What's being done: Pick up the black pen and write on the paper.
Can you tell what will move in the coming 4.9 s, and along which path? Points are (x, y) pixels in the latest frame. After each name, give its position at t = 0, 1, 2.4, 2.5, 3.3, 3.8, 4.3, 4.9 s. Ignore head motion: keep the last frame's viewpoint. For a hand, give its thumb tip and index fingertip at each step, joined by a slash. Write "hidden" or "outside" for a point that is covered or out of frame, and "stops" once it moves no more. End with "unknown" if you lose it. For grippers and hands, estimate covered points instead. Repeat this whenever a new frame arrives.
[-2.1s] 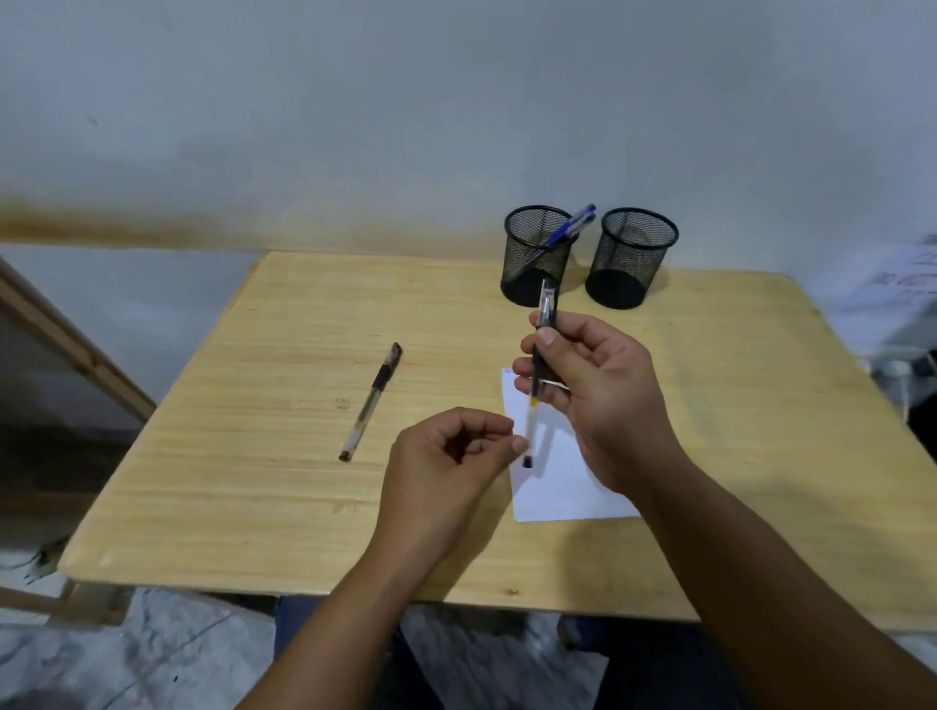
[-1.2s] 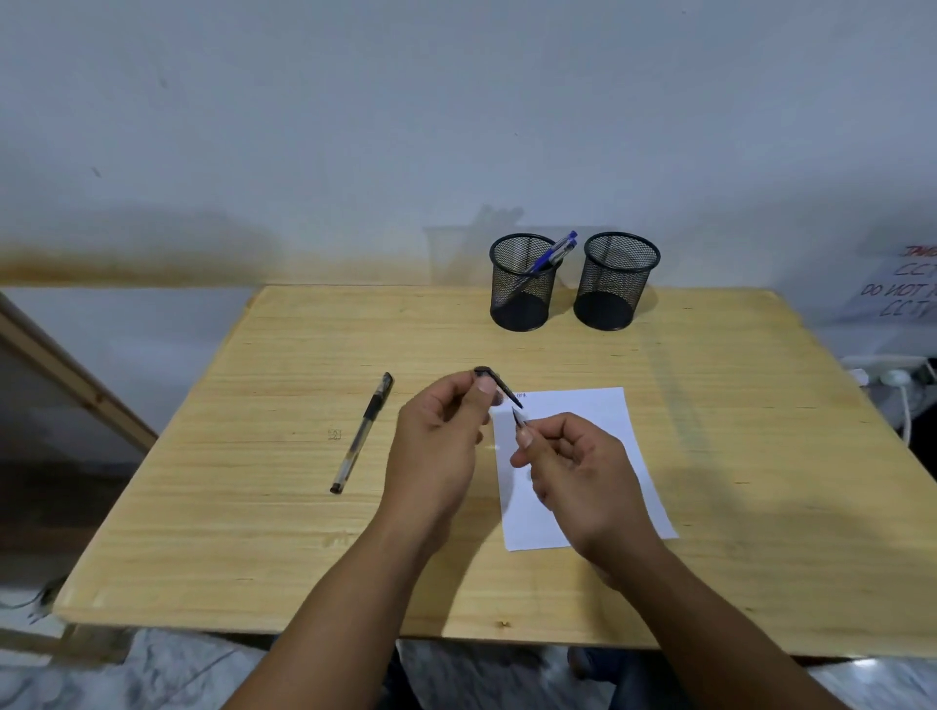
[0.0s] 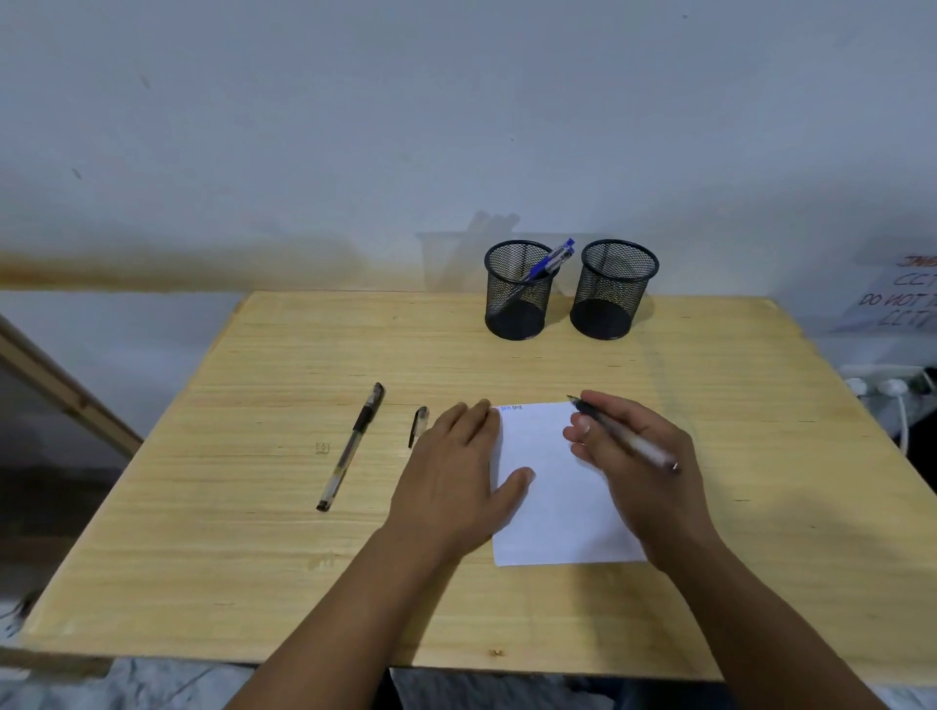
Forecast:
black gel pen: (624, 435) (594, 373) (593, 376) (592, 376) (595, 373) (595, 371) (599, 370) (633, 368)
right hand: (582, 419)/(580, 398) (544, 387)/(545, 397) (540, 390)/(547, 396) (541, 389)/(546, 394) (543, 387)/(553, 389) (543, 388)/(554, 389) (548, 385)/(557, 389) (577, 375)/(577, 379)

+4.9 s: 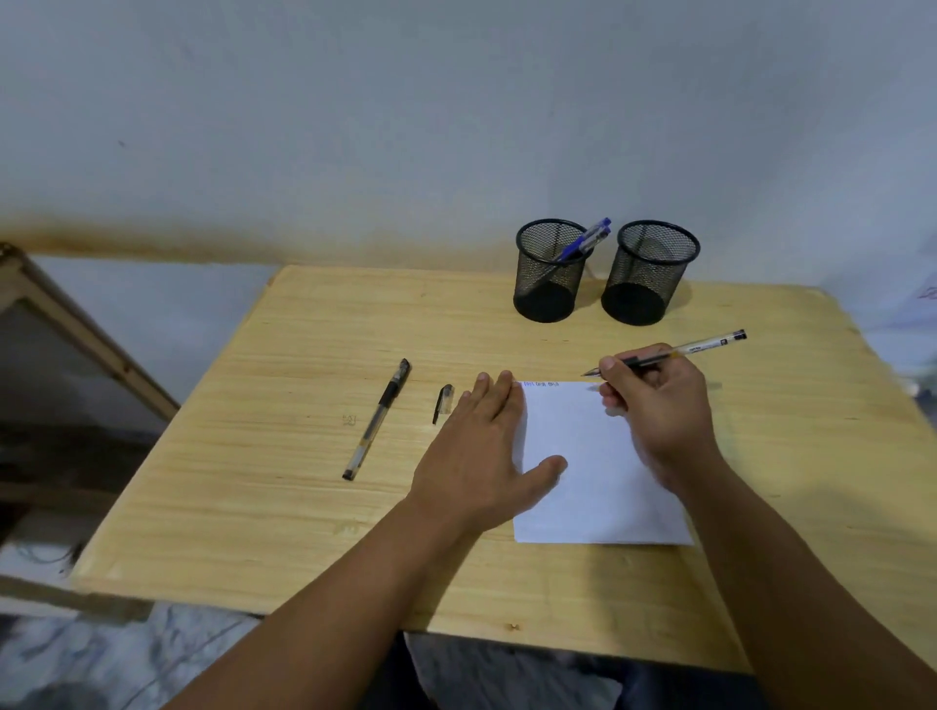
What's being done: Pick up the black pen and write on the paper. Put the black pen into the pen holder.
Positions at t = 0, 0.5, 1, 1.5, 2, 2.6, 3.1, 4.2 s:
black gel pen: (666, 354) (715, 389) (690, 409) (691, 427) (677, 450) (685, 421) (749, 267) (666, 262)
clear pen cap with black clip: (442, 401) (466, 401) (492, 401) (558, 425) (584, 443) (605, 446) hidden (706, 239)
left hand: (560, 450)/(514, 370) (445, 395)/(474, 380) (473, 392)/(491, 382) (538, 433)/(550, 412) (558, 445)/(573, 426) (588, 454)/(607, 440) (670, 306)/(638, 290) (564, 358)/(547, 328)
right hand: (607, 360)/(607, 363) (649, 391)/(645, 396) (619, 422)/(633, 402) (621, 429)/(627, 417) (609, 449)/(621, 439) (630, 435)/(644, 428) (772, 268)/(756, 267) (646, 316)/(640, 307)

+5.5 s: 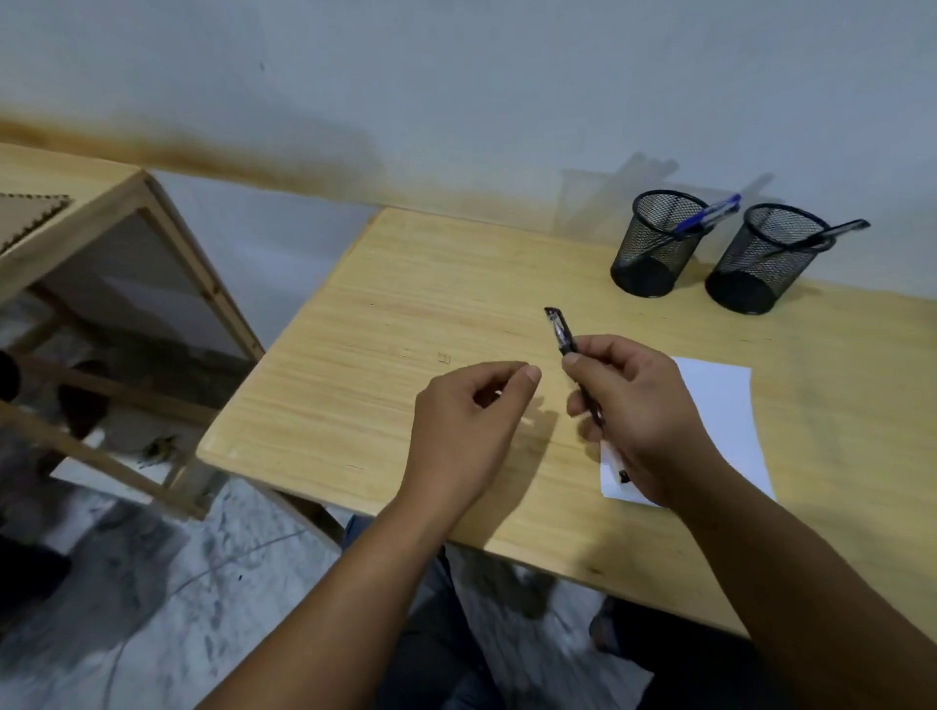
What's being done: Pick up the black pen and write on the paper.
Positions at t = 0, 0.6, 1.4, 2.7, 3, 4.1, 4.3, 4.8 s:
black gel pen: (589, 397) (630, 410) (675, 470) (753, 336) (748, 332) stops
clear pen cap with black clip: (559, 328) (612, 383) (525, 359) stops
left hand: (533, 365)/(539, 366) (606, 360)/(621, 371) (540, 338)/(532, 343) (646, 413)/(620, 339) stops
right hand: (568, 357)/(558, 353) (611, 397)/(625, 432) (664, 443)/(667, 396) (689, 341)/(695, 343) (685, 337)/(695, 343) (676, 342)/(684, 351) stops

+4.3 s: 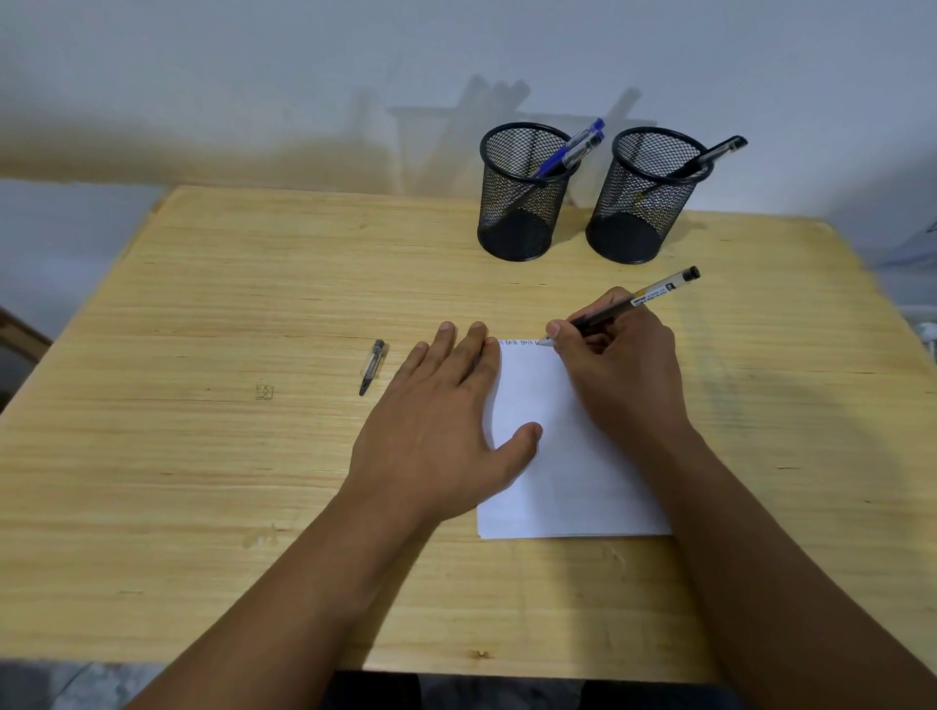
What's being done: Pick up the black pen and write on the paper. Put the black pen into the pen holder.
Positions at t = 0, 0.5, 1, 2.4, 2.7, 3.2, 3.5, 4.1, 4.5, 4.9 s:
black gel pen: (624, 306) (627, 303) (626, 303) (675, 290) (677, 312) (666, 355) (644, 387) (655, 400) (655, 403) (667, 407)
clear pen cap with black clip: (373, 365) (373, 365) (373, 365) (373, 365) (381, 357) (396, 345) (435, 360) (503, 355) (526, 363) (545, 366)
left hand: (538, 418)/(494, 323) (535, 418)/(494, 323) (536, 418)/(495, 323) (537, 414)/(486, 314) (441, 353)/(430, 304) (399, 342)/(402, 325) (436, 346)/(438, 325) (465, 342)/(462, 332) (494, 361)/(489, 339) (514, 364)/(508, 345)
right hand: (556, 320)/(571, 327) (558, 316)/(571, 327) (562, 315)/(572, 324) (607, 293)/(605, 304) (603, 316)/(600, 322) (585, 366)/(590, 366) (562, 396)/(564, 382) (566, 401)/(591, 373) (576, 400)/(591, 371) (597, 402)/(597, 367)

